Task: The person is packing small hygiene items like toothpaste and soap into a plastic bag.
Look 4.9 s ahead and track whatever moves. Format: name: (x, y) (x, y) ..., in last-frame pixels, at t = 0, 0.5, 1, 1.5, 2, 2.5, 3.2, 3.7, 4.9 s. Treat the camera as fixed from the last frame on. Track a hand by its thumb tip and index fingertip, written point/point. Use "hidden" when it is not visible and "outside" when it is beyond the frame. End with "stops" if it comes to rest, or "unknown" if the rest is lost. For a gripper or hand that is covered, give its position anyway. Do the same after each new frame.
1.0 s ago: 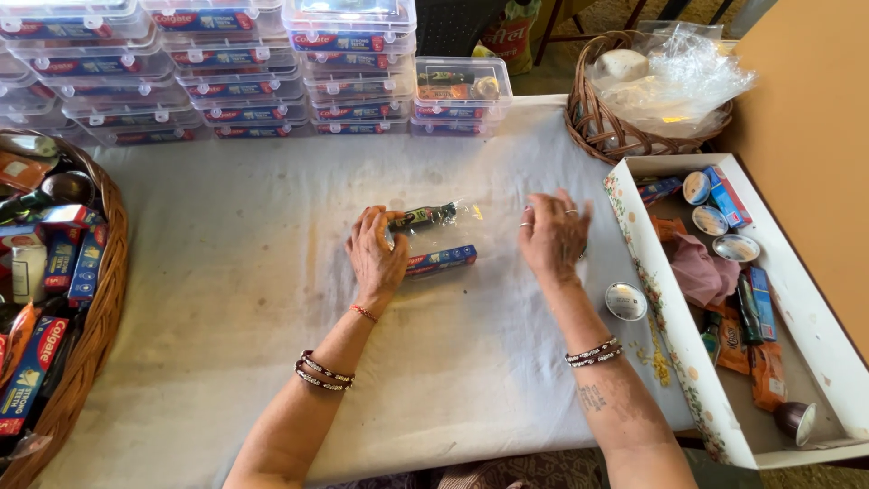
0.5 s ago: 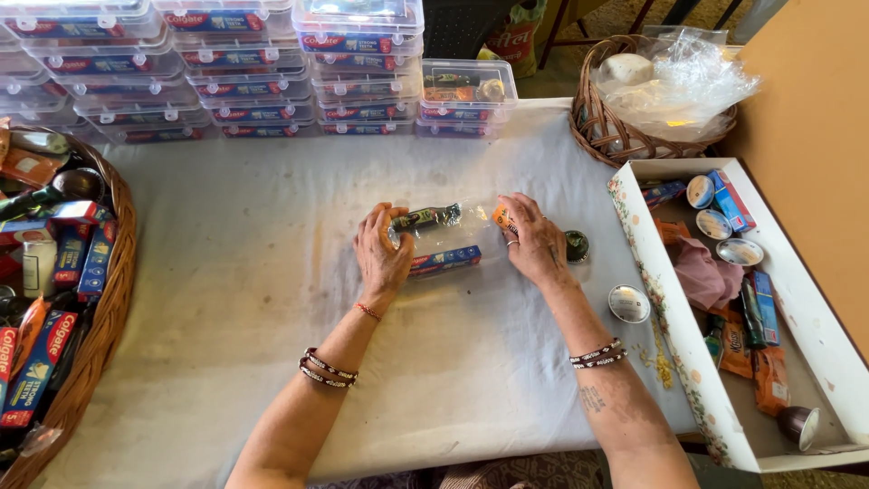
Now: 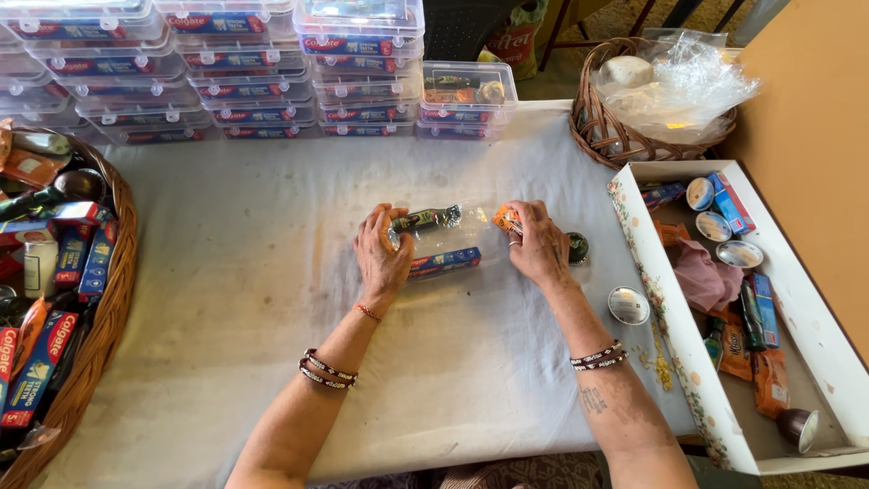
orange soap packet: (508, 219) (482, 226) (460, 233) (530, 216) (516, 215) (493, 223) (467, 235) (438, 240) (433, 242)
dark green round container: (576, 247) (576, 247) (576, 247) (576, 247) (576, 247) (576, 247) (576, 247) (576, 247) (527, 226)
left hand: (403, 238)/(403, 213) (451, 244)/(439, 213) (440, 238)/(438, 231) (406, 221)/(398, 204) (411, 228)/(405, 210) (411, 233)/(409, 215) (402, 228)/(398, 206) (402, 227)/(399, 206) (407, 235)/(404, 212)
right hand: (510, 236)/(512, 203) (489, 232)/(494, 214) (477, 243)/(481, 225) (545, 202)/(552, 196) (541, 205)/(548, 198) (519, 216)/(525, 207) (504, 224)/(507, 212) (479, 227)/(473, 213) (518, 239)/(525, 208)

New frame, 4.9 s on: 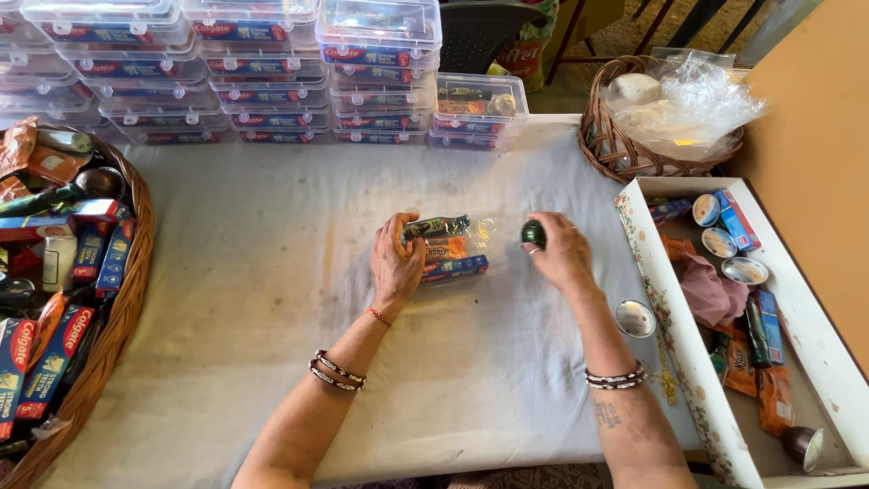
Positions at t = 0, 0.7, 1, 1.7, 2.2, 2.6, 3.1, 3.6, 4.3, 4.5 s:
dark green round container: (534, 234) (501, 234) (485, 242) (479, 237) stops
large brown cardboard box: (815, 155) (815, 155) (815, 155) (815, 155) (815, 155) (815, 155) (815, 155) (815, 155) outside outside
left hand: (415, 240)/(413, 218) (416, 240)/(414, 221) (416, 240)/(414, 221) (414, 239)/(415, 221) (430, 238)/(434, 219) (468, 264)/(465, 237) (411, 221)/(403, 209) (404, 216)/(400, 204) (405, 221)/(405, 210) (406, 221)/(405, 212)
right hand: (525, 246)/(532, 216) (501, 245)/(499, 212) (498, 246)/(503, 210) (509, 233)/(504, 212) (500, 234)/(501, 215) (500, 234)/(504, 217) (512, 236)/(506, 225) (534, 231)/(531, 220) outside outside

